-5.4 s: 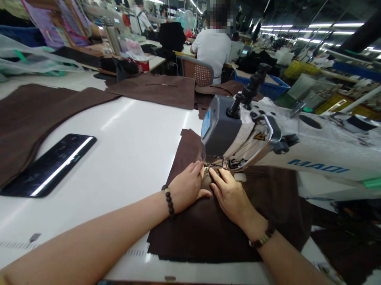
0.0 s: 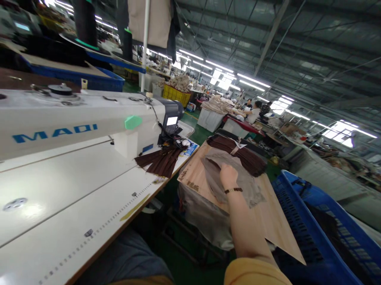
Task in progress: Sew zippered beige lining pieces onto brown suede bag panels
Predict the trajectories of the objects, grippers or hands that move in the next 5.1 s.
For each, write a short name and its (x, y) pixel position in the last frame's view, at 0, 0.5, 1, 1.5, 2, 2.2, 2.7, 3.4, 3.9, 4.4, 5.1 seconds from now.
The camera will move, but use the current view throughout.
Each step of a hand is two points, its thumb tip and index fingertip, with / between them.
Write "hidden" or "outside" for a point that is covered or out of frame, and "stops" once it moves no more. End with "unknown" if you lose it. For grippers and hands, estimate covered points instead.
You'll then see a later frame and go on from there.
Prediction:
beige lining piece: (233, 177) (54, 215) (51, 234) (45, 236) (48, 236) (43, 234) (47, 233) (51, 230) (50, 233) (42, 242) (7, 266)
right hand: (223, 167)/(224, 169) outside outside outside/(51, 272) (65, 278)/(48, 283) (54, 265)/(61, 269) (40, 262)/(64, 261) (14, 260)/outside (3, 250)/outside unknown

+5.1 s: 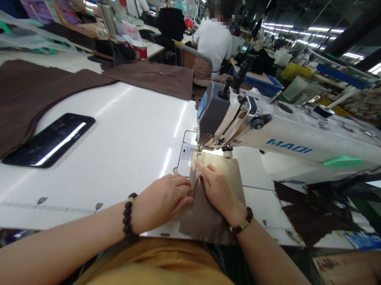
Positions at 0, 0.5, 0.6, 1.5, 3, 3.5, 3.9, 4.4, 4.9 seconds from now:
beige lining piece: (213, 198) (215, 200) (215, 201) (217, 200) (216, 196) (218, 197) (220, 198) (223, 200) (216, 200)
brown zipper: hidden hidden hidden hidden hidden hidden (324, 216) (196, 196) (195, 198)
left hand: (192, 195)/(192, 193) (188, 219)/(177, 228) (186, 220)/(179, 227) (189, 251)/(197, 245) (189, 212)/(200, 204) unknown
right hand: (203, 173)/(194, 162) (202, 179)/(191, 169) (202, 182)/(190, 173) (203, 190)/(191, 181) (195, 267)/(187, 260) (329, 221)/(314, 206) (338, 206)/(327, 201) (201, 213)/(192, 210) (204, 189)/(192, 195)

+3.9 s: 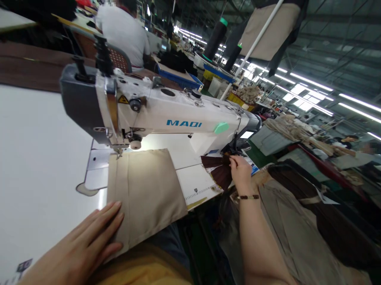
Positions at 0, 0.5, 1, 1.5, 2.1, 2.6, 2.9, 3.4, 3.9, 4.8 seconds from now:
beige lining piece: (145, 194) (147, 193) (141, 198) (141, 198) (141, 211) (145, 212) (143, 211) (144, 202) (145, 199) (142, 200)
brown zipper: (226, 168) (112, 206) (114, 209) (118, 206) (114, 224) (114, 225) (113, 224) (116, 214) (119, 209) (116, 208)
right hand: (230, 158)/(227, 158) (119, 221)/(107, 225) (123, 193)/(107, 208) (118, 188)/(114, 178) (122, 193)/(113, 179) (121, 196)/(112, 178) (121, 196)/(112, 178) (122, 187)/(114, 171) (124, 184)/(115, 168) (122, 183)/(116, 170)

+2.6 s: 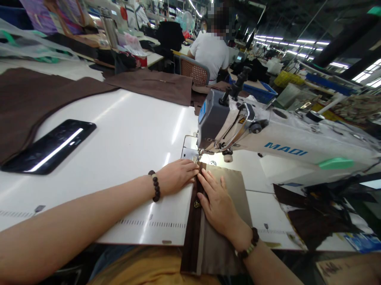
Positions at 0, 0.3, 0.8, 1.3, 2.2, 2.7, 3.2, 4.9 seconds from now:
beige lining piece: (218, 220) (218, 218) (218, 210) (219, 206) (221, 209) (222, 206) (222, 207) hidden
brown zipper: (195, 216) (194, 215) (196, 207) (198, 204) (201, 204) (201, 204) (201, 204) hidden
brown suede panel with white strip: (33, 99) (33, 99) (33, 99) (33, 99) (33, 99) (33, 99) (33, 99) outside
left hand: (196, 179)/(200, 173) (196, 180)/(200, 174) (197, 176)/(201, 167) (196, 181)/(200, 172) (200, 256)/(204, 250) (200, 255)/(201, 253) (199, 255)/(199, 254) outside
right hand: (201, 193)/(197, 174) (202, 193)/(197, 175) (202, 186)/(198, 169) (204, 183)/(199, 167) stops

